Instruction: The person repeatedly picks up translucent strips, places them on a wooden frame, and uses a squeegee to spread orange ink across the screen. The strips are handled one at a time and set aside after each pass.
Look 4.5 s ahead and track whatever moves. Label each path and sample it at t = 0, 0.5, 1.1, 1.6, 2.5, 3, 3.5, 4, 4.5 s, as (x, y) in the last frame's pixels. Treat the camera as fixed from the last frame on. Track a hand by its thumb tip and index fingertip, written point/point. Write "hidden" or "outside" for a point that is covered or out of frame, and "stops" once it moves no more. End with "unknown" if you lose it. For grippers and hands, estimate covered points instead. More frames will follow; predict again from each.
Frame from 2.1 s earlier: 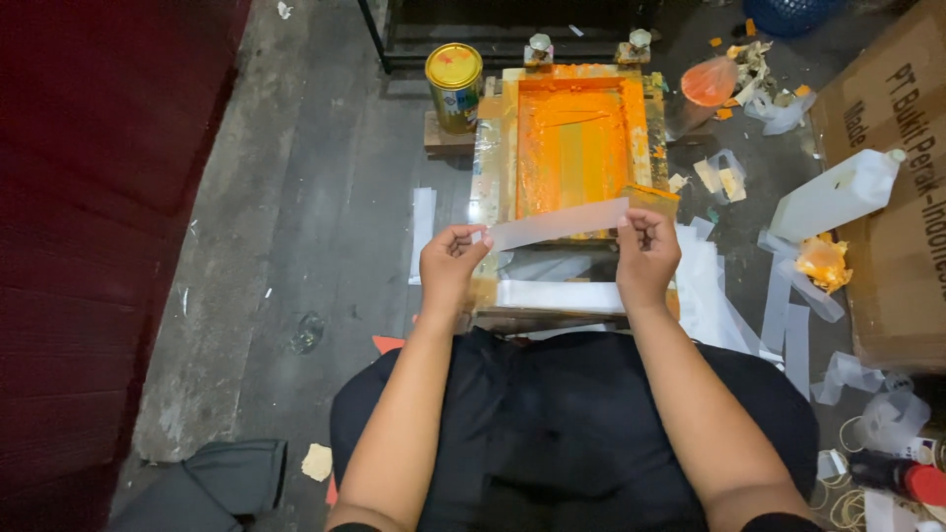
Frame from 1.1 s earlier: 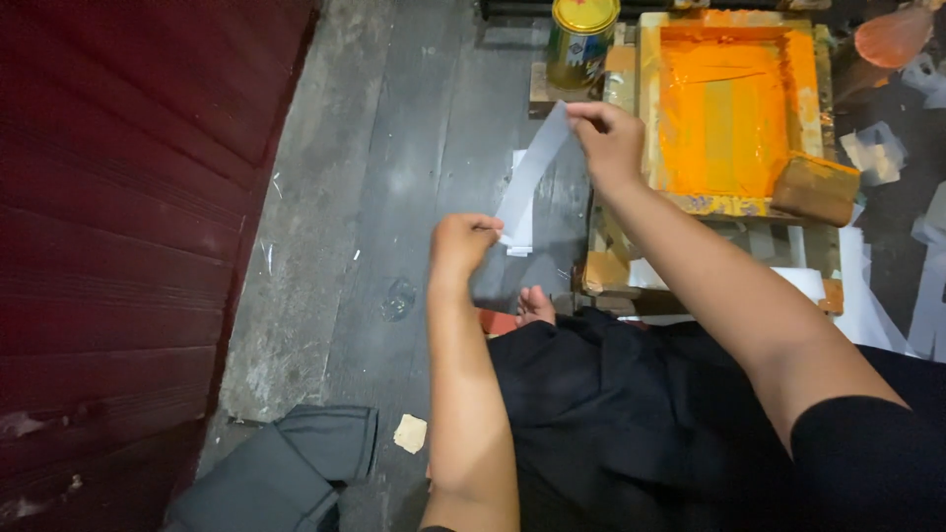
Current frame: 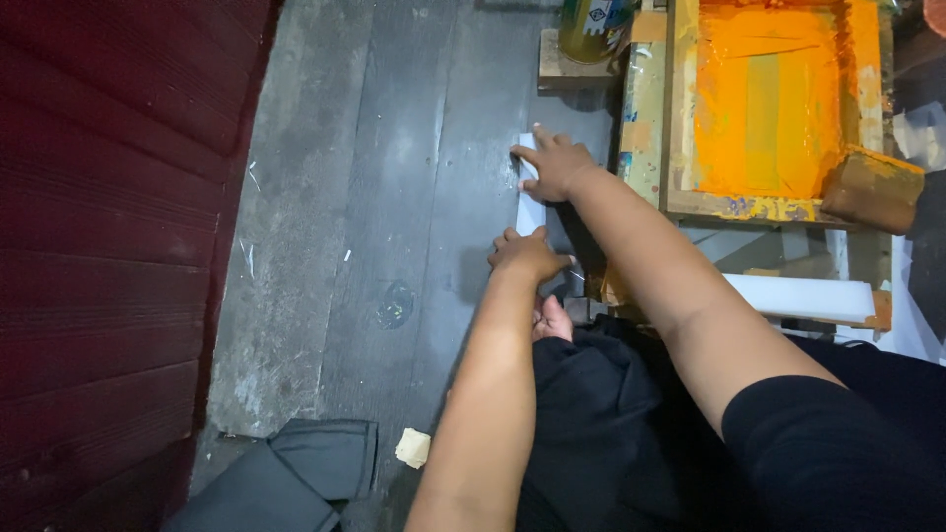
left hand: (575, 256)/(542, 232) (579, 266)/(547, 247) (575, 258)/(535, 214) (558, 229)/(496, 179) (808, 384)/(847, 273) (818, 386)/(825, 287) (717, 338)/(711, 288) (726, 334)/(718, 294) (728, 334)/(727, 294)
right hand: (519, 183)/(513, 148) (522, 182)/(520, 152) (522, 167)/(519, 123) (553, 189)/(577, 100) outside (905, 360)/outside (834, 354)/(822, 309) (845, 350)/(833, 310) (857, 353)/(849, 312)

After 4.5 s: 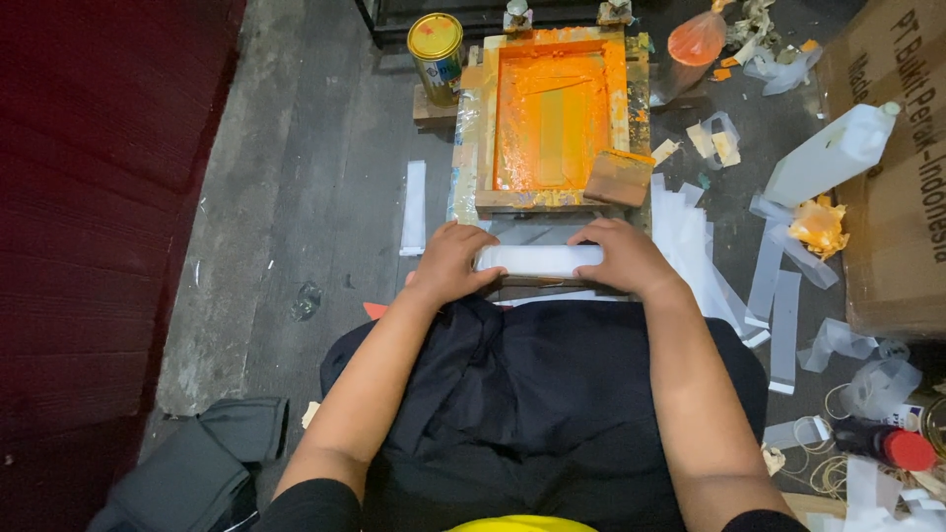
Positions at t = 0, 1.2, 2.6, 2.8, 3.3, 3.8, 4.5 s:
translucent plastic strip: (538, 259) (543, 173) (570, 168) (552, 163) (523, 157) (509, 162) (482, 200)
left hand: (501, 271)/(499, 242) (476, 186)/(474, 179) (504, 195)/(493, 192) (486, 188)/(478, 185) (461, 181)/(453, 178) (471, 177)/(471, 168) (528, 205)/(531, 203)
right hand: (577, 273)/(574, 246) (591, 188)/(598, 160) (553, 178)/(561, 179) (573, 162)/(576, 168) (597, 152)/(597, 143) (587, 161)/(586, 151) (524, 213)/(518, 194)

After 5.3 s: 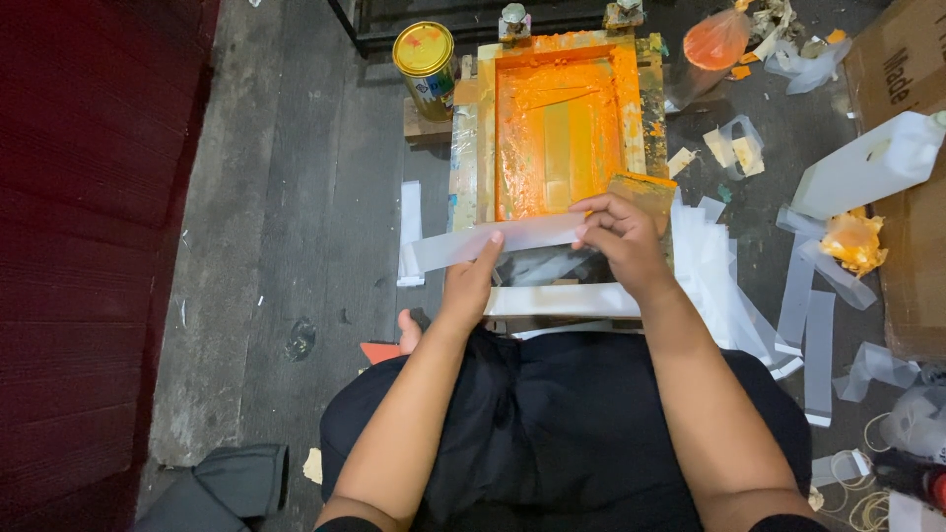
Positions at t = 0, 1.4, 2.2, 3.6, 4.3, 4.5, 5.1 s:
translucent plastic strip: (498, 238) (544, 211) (545, 206) (585, 223) (600, 239) (593, 233) (544, 217)
left hand: (504, 241)/(491, 247) (469, 225)/(464, 216) (460, 228)/(464, 218) (498, 239)/(489, 226) (521, 250)/(510, 237) (507, 244)/(499, 234) (461, 225)/(453, 223)
right hand: (576, 228)/(571, 206) (630, 197)/(626, 188) (620, 194)/(632, 187) (568, 230)/(564, 206) (541, 255)/(540, 251) (550, 236)/(549, 231) (586, 209)/(585, 203)

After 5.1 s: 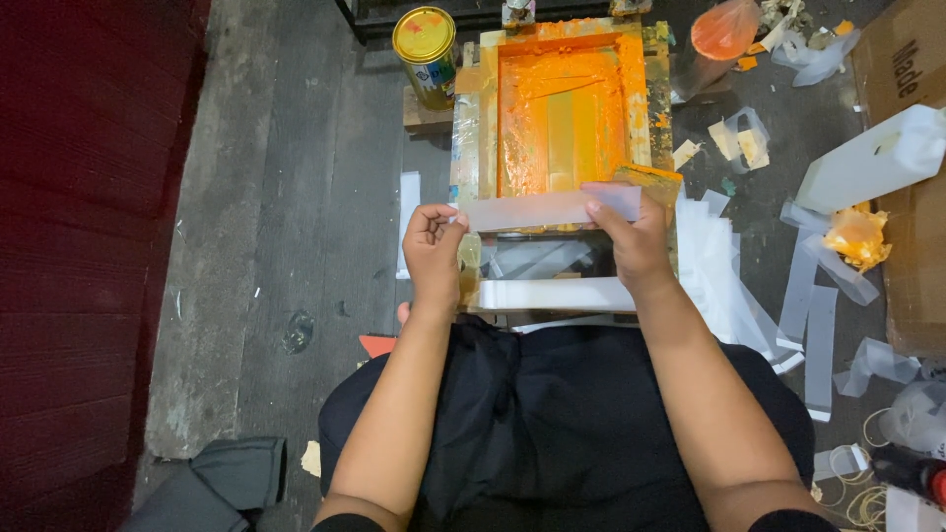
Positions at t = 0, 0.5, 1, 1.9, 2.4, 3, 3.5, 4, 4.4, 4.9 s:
translucent plastic strip: (548, 208) (533, 203) (526, 208) (473, 254) (498, 232) (537, 208) (566, 205) (594, 235) (582, 235) (546, 255)
left hand: (463, 217)/(454, 214) (451, 215)/(439, 212) (456, 214)/(443, 189) (544, 243)/(529, 240) (503, 225)/(488, 231) (470, 210)/(475, 201) (502, 233)/(497, 212) (566, 304)/(568, 266) (571, 301)/(585, 267) (533, 289)/(542, 263)
right hand: (591, 201)/(590, 195) (611, 192)/(608, 172) (617, 190)/(609, 176) (534, 252)/(524, 230) (581, 219)/(573, 196) (625, 197)/(621, 173) (641, 185)/(658, 151) (641, 177)/(662, 160) (593, 197)/(602, 172) (597, 241)/(597, 179)

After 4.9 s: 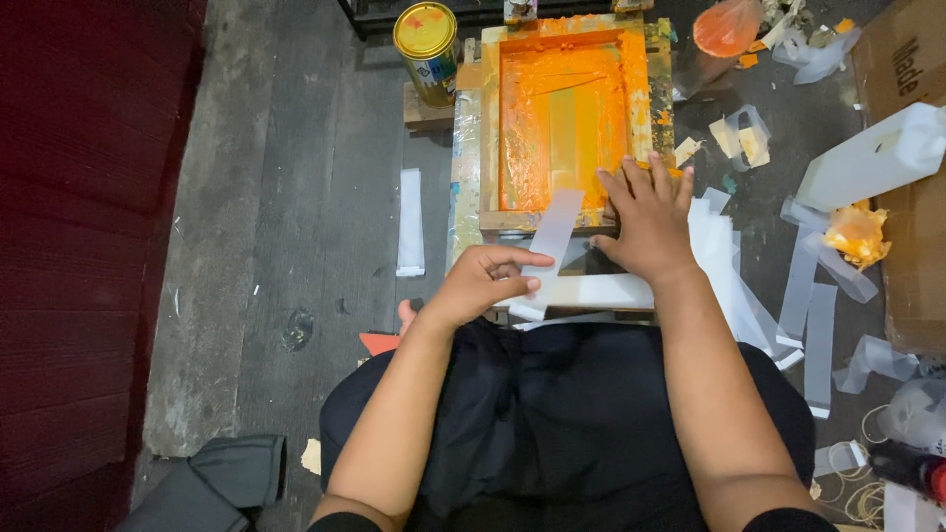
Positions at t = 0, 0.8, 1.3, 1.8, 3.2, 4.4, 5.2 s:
translucent plastic strip: (548, 251) (528, 275) (548, 208) (558, 187) (556, 239) stops
wooden screen frame with orange ink: (566, 124) (569, 85) (570, 57) (575, 55) (568, 124) stops
wooden squeegee: (646, 180) (680, 131) (755, 39) outside (695, 184) (582, 115) (581, 187)
left hand: (535, 285)/(545, 259) (514, 295)/(529, 276) (552, 241)/(557, 206) (580, 261)/(566, 222) (506, 229)/(478, 197) (509, 237)/(477, 198) (511, 236)/(478, 197)
right hand: (598, 238)/(599, 176) (610, 155)/(642, 113) (623, 108)/(642, 70) (620, 105)/(641, 66) (606, 229)/(598, 162) (589, 138)/(568, 115) (586, 203)/(583, 209)

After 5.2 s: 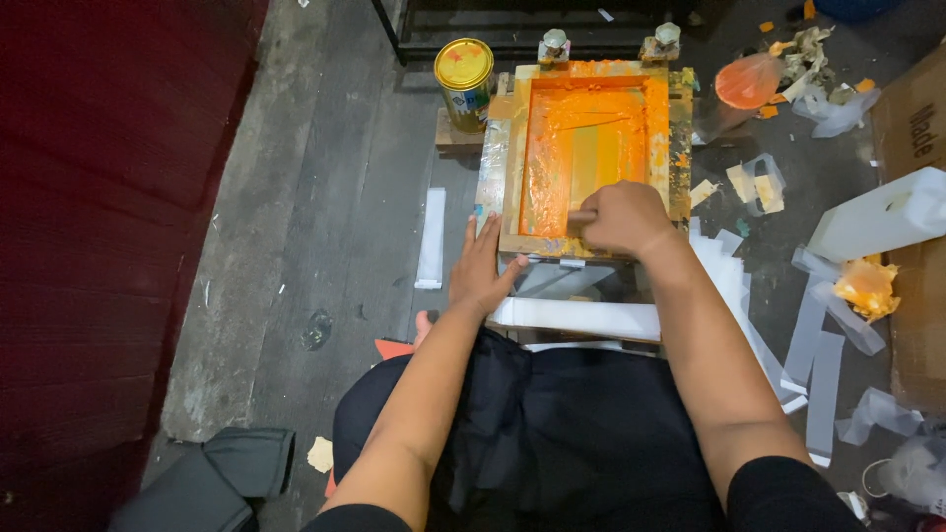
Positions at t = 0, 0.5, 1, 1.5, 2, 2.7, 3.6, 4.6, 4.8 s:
wooden squeegee: (599, 222) (598, 179) (596, 221) (591, 179) (585, 225) (587, 190) (589, 176) (587, 171) (584, 183)
right hand: (603, 232)/(599, 237) (590, 198)/(581, 158) (593, 234)/(583, 230) (584, 195)/(573, 158) (585, 233)/(574, 226) (582, 210)/(568, 173) (583, 190)/(577, 159) (588, 187)/(579, 160) (578, 202)/(572, 165)

